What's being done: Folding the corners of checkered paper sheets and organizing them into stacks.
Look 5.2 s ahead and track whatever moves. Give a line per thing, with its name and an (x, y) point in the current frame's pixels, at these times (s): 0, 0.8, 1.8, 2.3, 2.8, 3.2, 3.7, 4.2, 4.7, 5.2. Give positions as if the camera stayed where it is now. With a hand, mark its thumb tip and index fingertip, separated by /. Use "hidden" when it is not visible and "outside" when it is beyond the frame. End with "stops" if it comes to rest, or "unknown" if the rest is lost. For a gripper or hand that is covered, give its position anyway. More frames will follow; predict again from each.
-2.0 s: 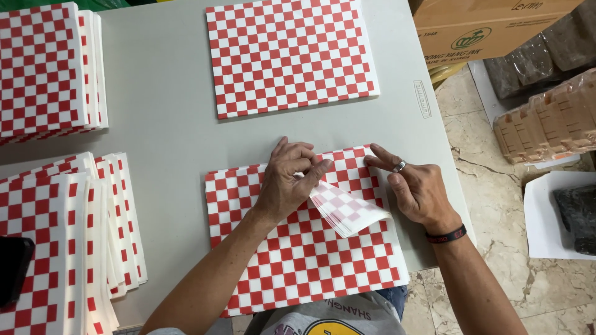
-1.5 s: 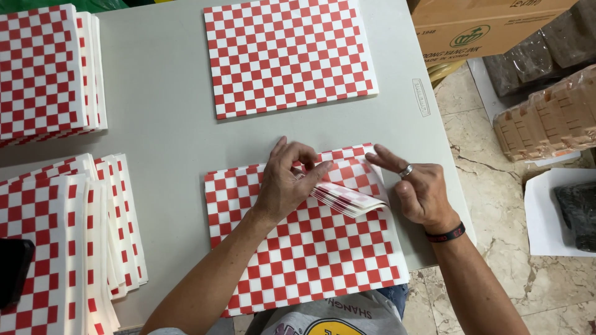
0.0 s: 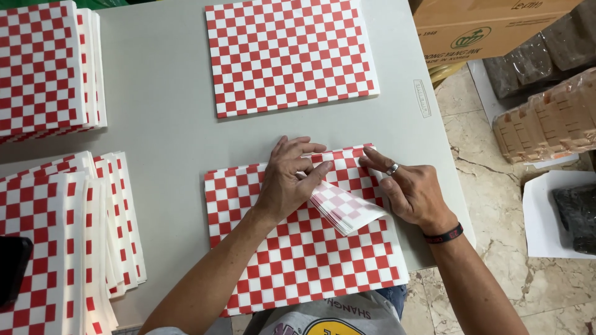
left hand: (331, 165)/(318, 183) (331, 169)/(316, 182) (333, 169)/(318, 163) (331, 166)/(316, 182) (331, 170)/(316, 182) (331, 170)/(319, 181) (334, 178)/(333, 156) (328, 185)/(327, 183) (336, 176)/(330, 159) (339, 183)/(342, 163)
right hand: (385, 182)/(366, 148) (385, 185)/(365, 153) (407, 178)/(387, 145) (381, 181)/(362, 154) (372, 167)/(375, 129) (374, 161)/(373, 162) (360, 170)/(373, 175) (370, 167)/(372, 161) (365, 169)/(371, 171) (361, 183)/(377, 187)

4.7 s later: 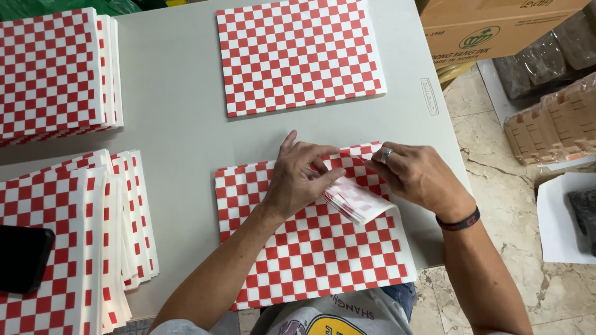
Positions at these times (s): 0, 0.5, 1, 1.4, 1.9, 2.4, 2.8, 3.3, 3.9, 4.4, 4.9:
left hand: (343, 172)/(337, 155) (345, 179)/(348, 159) (346, 180)/(346, 179) (347, 177)/(344, 176) (345, 179)/(350, 162) (334, 167)/(327, 190) (337, 168)/(327, 181) (333, 161)/(321, 185) (336, 164)/(322, 180) (327, 155)/(322, 164) (335, 162)/(324, 180)
right hand: (371, 165)/(378, 167) (367, 179)/(383, 183) (372, 197)/(366, 178) (372, 196)/(366, 180) (378, 168)/(375, 167) (390, 176)/(375, 158) (389, 197)/(367, 165) (397, 179)/(380, 145) (387, 194)/(366, 158) (406, 189)/(388, 144) (388, 186)/(370, 150)

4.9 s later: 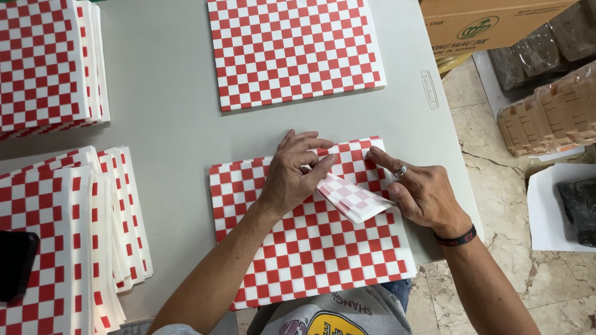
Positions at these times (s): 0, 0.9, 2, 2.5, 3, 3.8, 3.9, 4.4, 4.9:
left hand: (336, 158)/(324, 177) (335, 158)/(323, 177) (334, 159)/(321, 175) (335, 158)/(322, 174) (331, 154)/(321, 146) (336, 166)/(325, 149) (341, 170)/(333, 150) (340, 171)/(337, 166) (336, 171)/(340, 163)
right hand: (390, 183)/(371, 146) (392, 202)/(370, 160) (398, 191)/(380, 149) (393, 199)/(371, 158) (420, 178)/(403, 136) (392, 178)/(387, 133) (393, 178)/(406, 127) (387, 172)/(377, 172) (395, 162)/(384, 181)

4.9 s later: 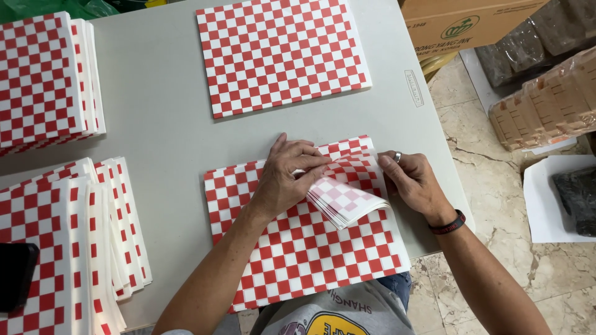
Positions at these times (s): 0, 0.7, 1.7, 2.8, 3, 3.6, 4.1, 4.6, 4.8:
left hand: (325, 170)/(329, 162) (323, 168)/(328, 158) (324, 159)/(320, 175) (325, 158)/(313, 173) (325, 160)/(315, 160) (325, 159)/(310, 174) (324, 156)/(311, 176) (322, 158)/(308, 174) (321, 154)/(314, 159)
right hand: (382, 158)/(373, 177) (369, 166)/(367, 168) (381, 175)/(360, 148) (387, 183)/(363, 153) (396, 170)/(373, 138) (380, 181)/(357, 152) (379, 171)/(362, 143) (384, 179)/(361, 150) (394, 171)/(372, 140)

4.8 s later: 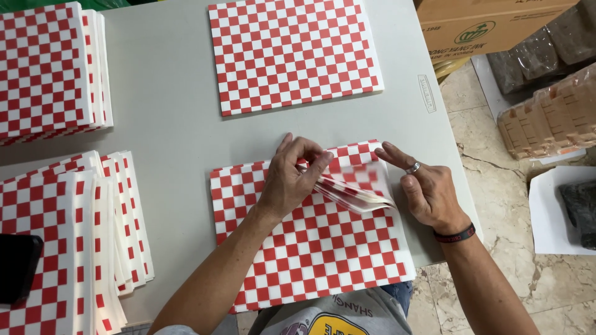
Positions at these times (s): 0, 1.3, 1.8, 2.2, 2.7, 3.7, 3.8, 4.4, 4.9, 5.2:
left hand: (332, 156)/(323, 162) (333, 158)/(319, 177) stops
right hand: (406, 178)/(385, 144) (395, 186)/(374, 155) (403, 177)/(383, 145) (404, 184)/(380, 148) (397, 177)/(377, 147) (391, 180)/(372, 150) (391, 182)/(371, 152) (389, 181)/(371, 150) (398, 174)/(379, 143) (398, 177)/(379, 146)

